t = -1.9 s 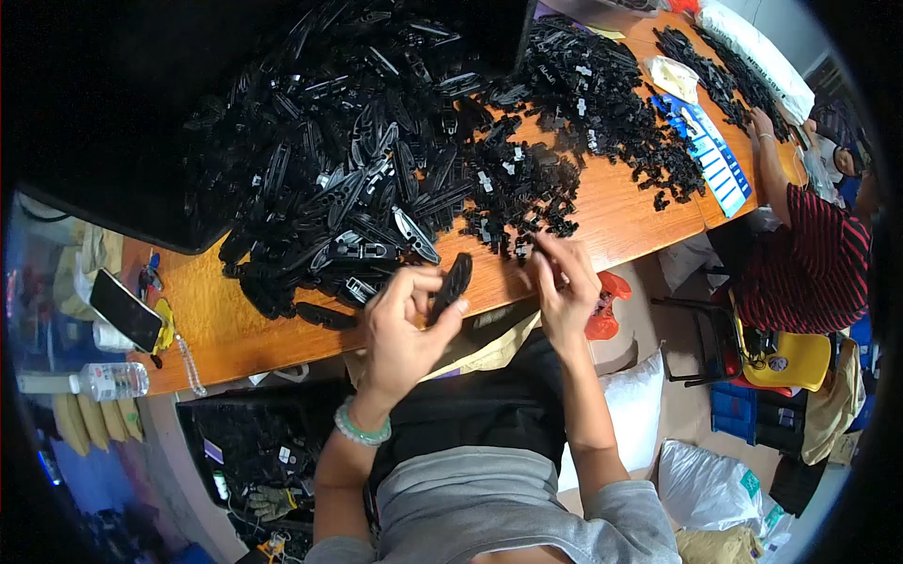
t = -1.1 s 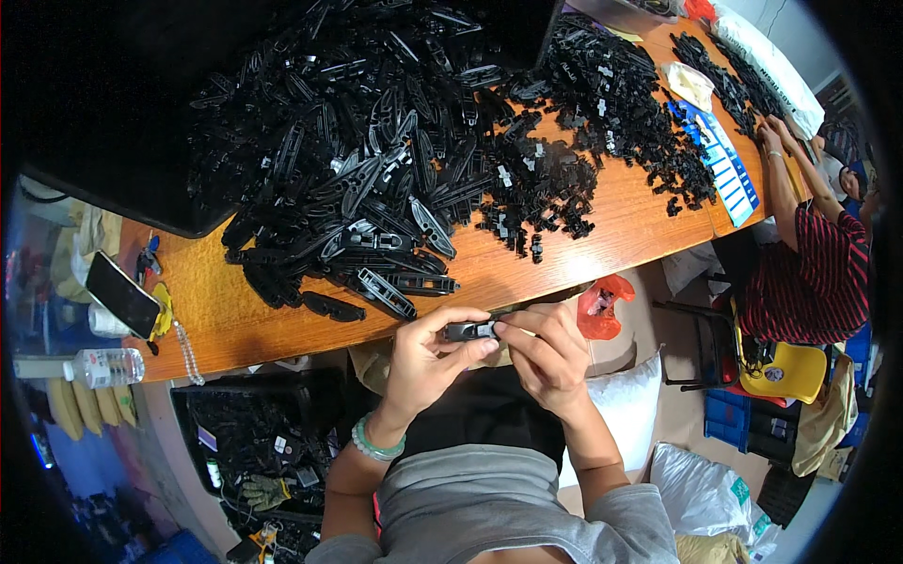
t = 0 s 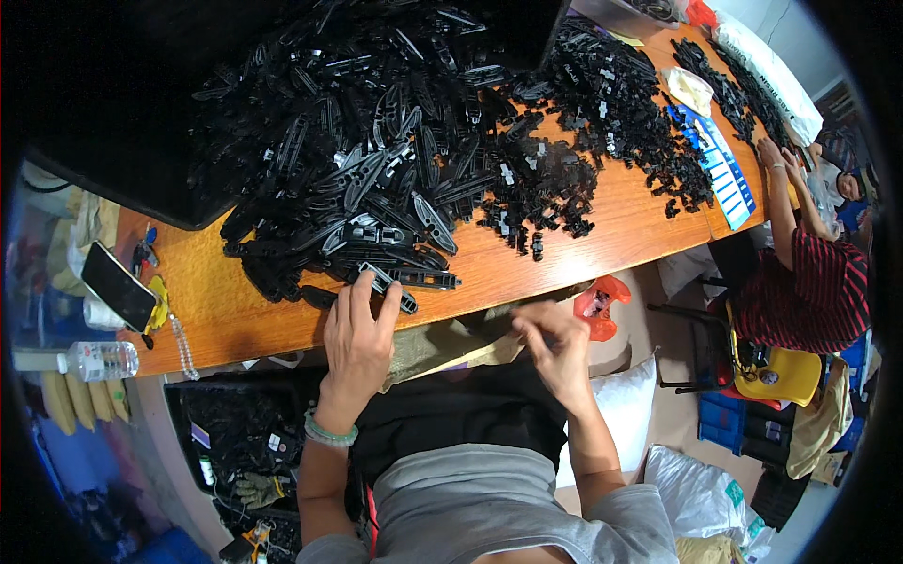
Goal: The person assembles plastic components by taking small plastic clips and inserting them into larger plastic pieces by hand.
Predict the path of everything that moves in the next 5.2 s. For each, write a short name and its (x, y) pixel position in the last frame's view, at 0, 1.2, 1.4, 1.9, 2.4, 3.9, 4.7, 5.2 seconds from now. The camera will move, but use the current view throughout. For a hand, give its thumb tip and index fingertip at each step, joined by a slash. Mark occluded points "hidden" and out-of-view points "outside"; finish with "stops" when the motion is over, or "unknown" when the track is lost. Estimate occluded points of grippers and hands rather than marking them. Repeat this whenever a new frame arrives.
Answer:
long black plastic shell: (388, 288) (499, 304) (487, 313) (478, 319) (490, 337) hidden hidden hidden
long black plastic shell: (425, 279) (425, 279) (425, 279) (425, 279) (425, 279) (470, 329) (489, 320) hidden
small black plastic clip: (538, 247) (512, 291) (497, 314) hidden hidden hidden hidden hidden
left hand: (378, 310)/(392, 283) (481, 329)/(482, 305) (493, 331)/(470, 278) (481, 337)/(479, 315) (443, 307)/(445, 291) (477, 340)/(471, 315) (384, 261)/(382, 243) (377, 250)/(373, 230)
right hand: (514, 328)/(512, 315) (525, 302)/(525, 284) (516, 315)/(515, 297) (504, 327)/(504, 307) (515, 340)/(513, 327) (501, 317)/(505, 314) (503, 321)/(505, 311) (504, 240)/(517, 221)

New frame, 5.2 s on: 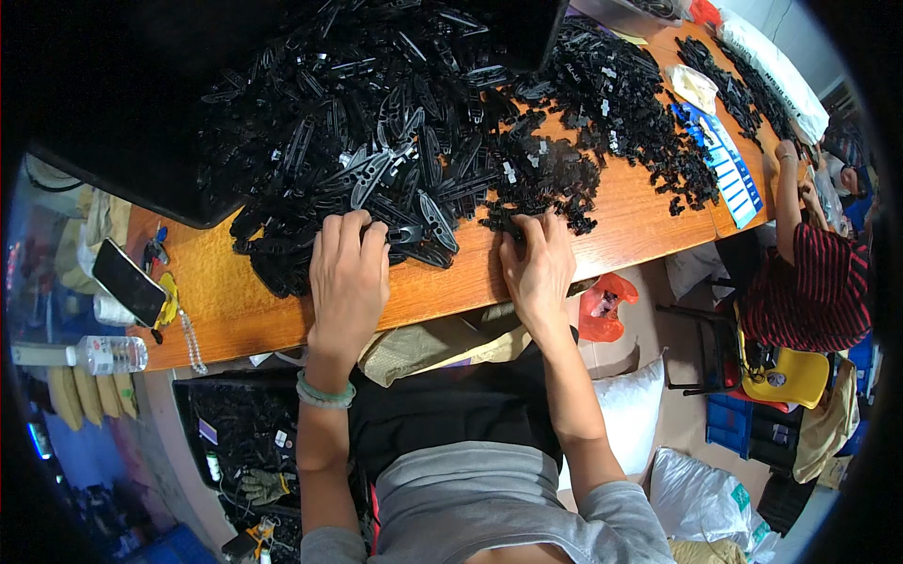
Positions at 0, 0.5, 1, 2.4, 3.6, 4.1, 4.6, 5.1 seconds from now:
long black plastic shell: (387, 234) (453, 301) (458, 309) hidden hidden hidden hidden hidden
long black plastic shell: hidden hidden hidden (447, 278) (459, 314) (471, 340) hidden hidden
long black plastic shell: (336, 297) (336, 297) (336, 297) (336, 297) (336, 297) (336, 297) (346, 305) (404, 299)
small black plastic clip: hidden hidden hidden hidden (505, 266) (505, 266) (504, 259) (524, 282)
left hand: (380, 247)/(376, 227) (459, 310)/(458, 287) (463, 319)/(460, 303) (447, 290)/(438, 271) (472, 323)/(471, 296) (472, 346)/(479, 329) (334, 316)/(331, 296) (395, 312)/(395, 295)
right hand: (506, 237)/(519, 218) (498, 290)/(491, 274) (476, 322)/(473, 296) (512, 214)/(514, 205) (492, 312)/(492, 296) (490, 345)/(489, 323) (515, 260)/(514, 251) (533, 269)/(518, 248)

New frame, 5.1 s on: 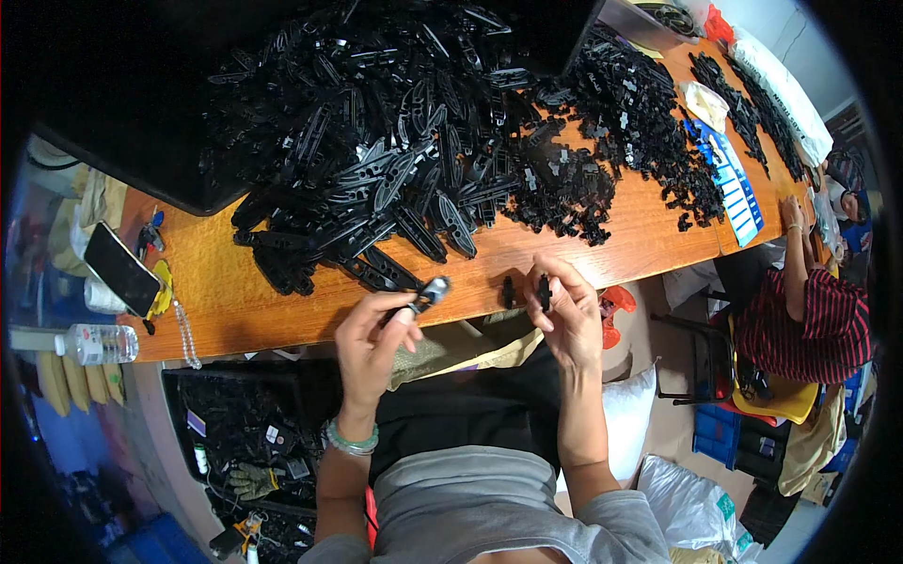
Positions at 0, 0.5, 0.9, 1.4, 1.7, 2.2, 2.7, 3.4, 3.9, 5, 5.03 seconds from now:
long black plastic shell: (419, 302) (466, 331) (467, 333) (508, 321) hidden hidden hidden hidden hidden hidden hidden
long black plastic shell: (367, 275) (367, 275) (367, 275) (367, 275) (398, 299) (451, 335) (455, 337) hidden hidden hidden hidden
long black plastic shell: (392, 268) (392, 268) (392, 268) (392, 268) (392, 268) (392, 268) (392, 268) (412, 276) (469, 302) (479, 332) (479, 333)
small black plastic clip: (545, 292) (484, 327) hidden hidden hidden hidden hidden hidden hidden hidden hidden
small black plastic clip: (508, 292) (508, 292) (508, 292) (508, 292) (506, 283) (491, 323) hidden hidden hidden hidden hidden
left hand: (408, 315)/(409, 297) (470, 344)/(472, 316) (467, 342)/(466, 328) (362, 287)/(361, 266) (376, 312)/(371, 294) (463, 345)/(461, 319) (463, 348)/(463, 327) (387, 286)/(388, 263) (455, 309)/(451, 294) (481, 335)/(480, 319) (482, 335)/(483, 319)
right hand: (551, 279)/(536, 256) (496, 328)/(494, 318) (488, 342)/(492, 315) (520, 318)/(528, 311) (511, 284)/(512, 271) (504, 327)/(500, 310) (481, 344)/(483, 320) (548, 237)/(548, 220) (528, 211)/(528, 191) (494, 335)/(494, 308) (495, 337)/(495, 310)

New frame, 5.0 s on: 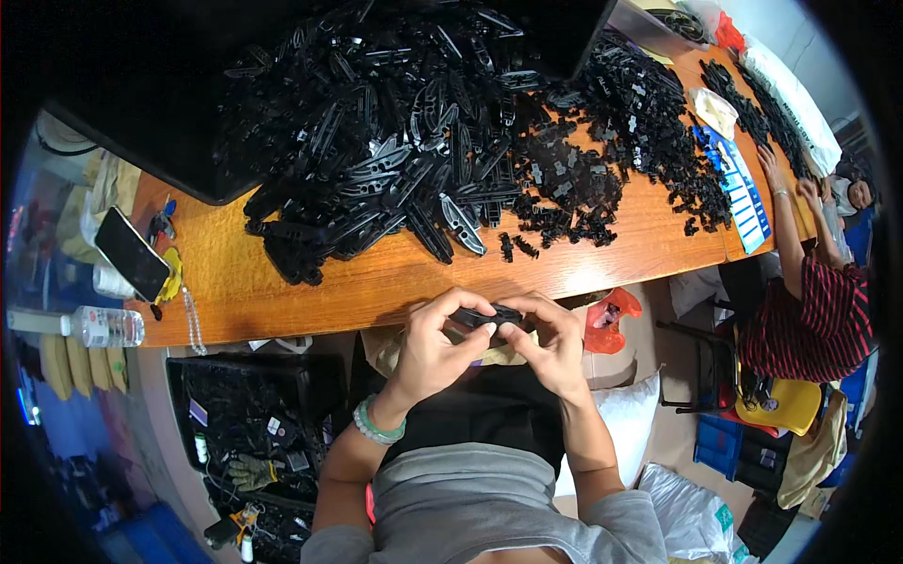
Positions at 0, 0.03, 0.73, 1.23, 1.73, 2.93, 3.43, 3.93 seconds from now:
long black plastic shell: (429, 234) (429, 234) (429, 234) (429, 234) (439, 263) (476, 310) (491, 329) hidden
long black plastic shell: (461, 224) (461, 224) (461, 224) (461, 224) (461, 224) (461, 224) (461, 224) (476, 238)
small black plastic clip: (526, 247) (526, 247) (526, 247) (526, 247) (531, 250) (495, 310) hidden hidden
beige woven sack: (384, 348) (384, 348) (456, 340) (468, 364) stops
left hand: (485, 324)/(485, 308) (486, 325)/(488, 309) (493, 385)/(506, 362) (454, 319)/(465, 300) (435, 276)/(434, 248) (485, 322)/(484, 298) (486, 319)/(488, 312) (453, 244)/(461, 218)
right hand: (498, 325)/(499, 298) (499, 327)/(500, 300) (531, 334)/(538, 328) (542, 277)/(547, 271) (538, 263)/(542, 249) (508, 311)/(513, 300) (508, 329)/(507, 311) (506, 239)/(508, 228)

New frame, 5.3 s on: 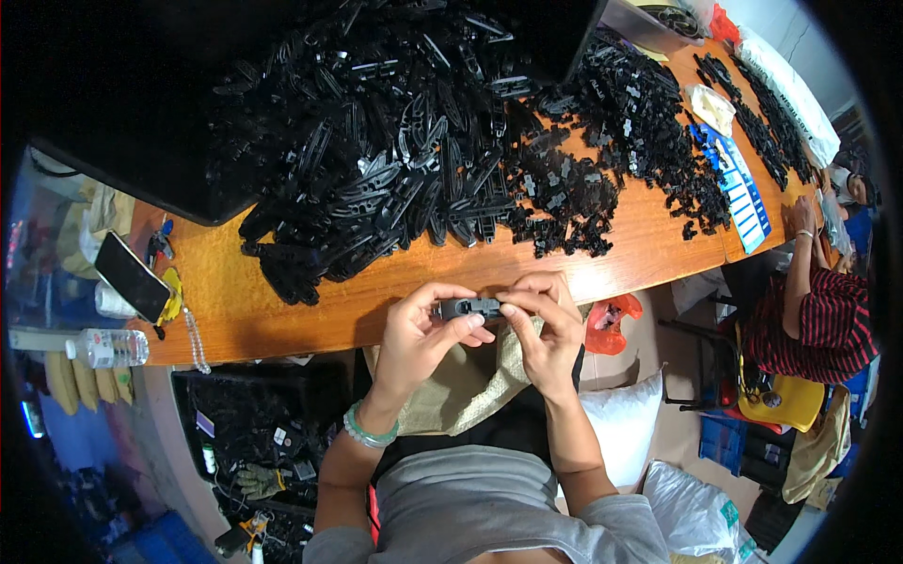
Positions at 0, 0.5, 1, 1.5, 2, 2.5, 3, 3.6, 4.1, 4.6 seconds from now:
long black plastic shell: hidden hidden hidden (447, 267) (454, 299) (467, 322) (470, 320) (480, 326) hidden hidden
small black plastic clip: hidden hidden hidden hidden (507, 274) (486, 317) (490, 318) hidden hidden hidden
left hand: (476, 321)/(475, 298) (481, 324)/(481, 305) (472, 218)/(470, 188) (449, 288)/(432, 276) (452, 314)/(444, 293) (472, 333)/(470, 310) (475, 332)/(474, 307) (479, 335)/(484, 320) (397, 210)/(379, 192) (453, 286)/(439, 272)
right hand: (498, 313)/(499, 298) (501, 321)/(504, 299) (539, 267)/(537, 247) (516, 271)/(523, 247) (524, 284)/(522, 271) (495, 316)/(500, 308) (507, 314)/(511, 310) (492, 338)/(496, 312) (529, 260)/(525, 245) (530, 260)/(529, 247)

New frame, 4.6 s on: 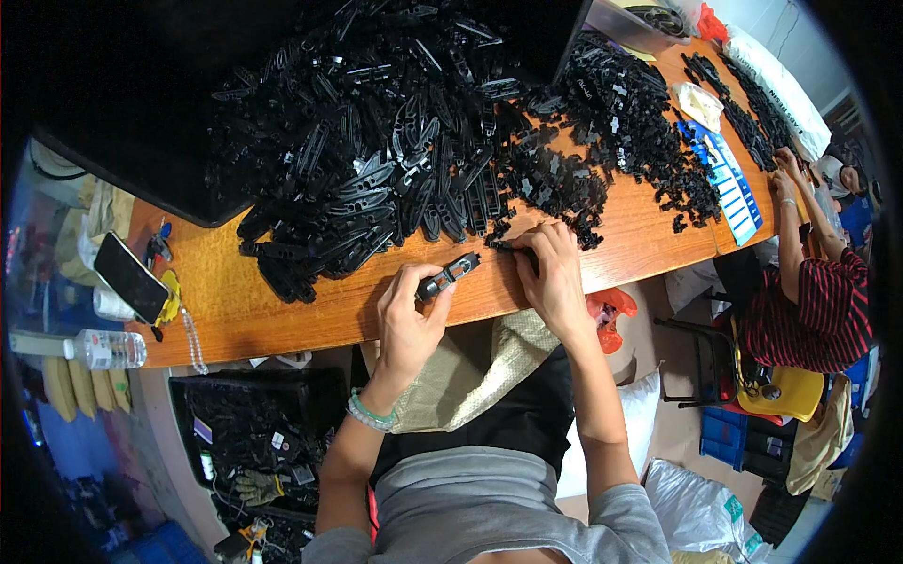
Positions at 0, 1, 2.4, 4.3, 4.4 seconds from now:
long black plastic shell: (447, 276) (457, 318) hidden hidden hidden
left hand: (448, 283)/(434, 269) (478, 326)/(475, 304) (398, 282)/(378, 272) (351, 250)/(343, 222) (353, 249)/(345, 223)
right hand: (524, 257)/(522, 243) (494, 327)/(485, 309) (495, 259)/(491, 242) (506, 244)/(502, 232) (505, 243)/(500, 231)

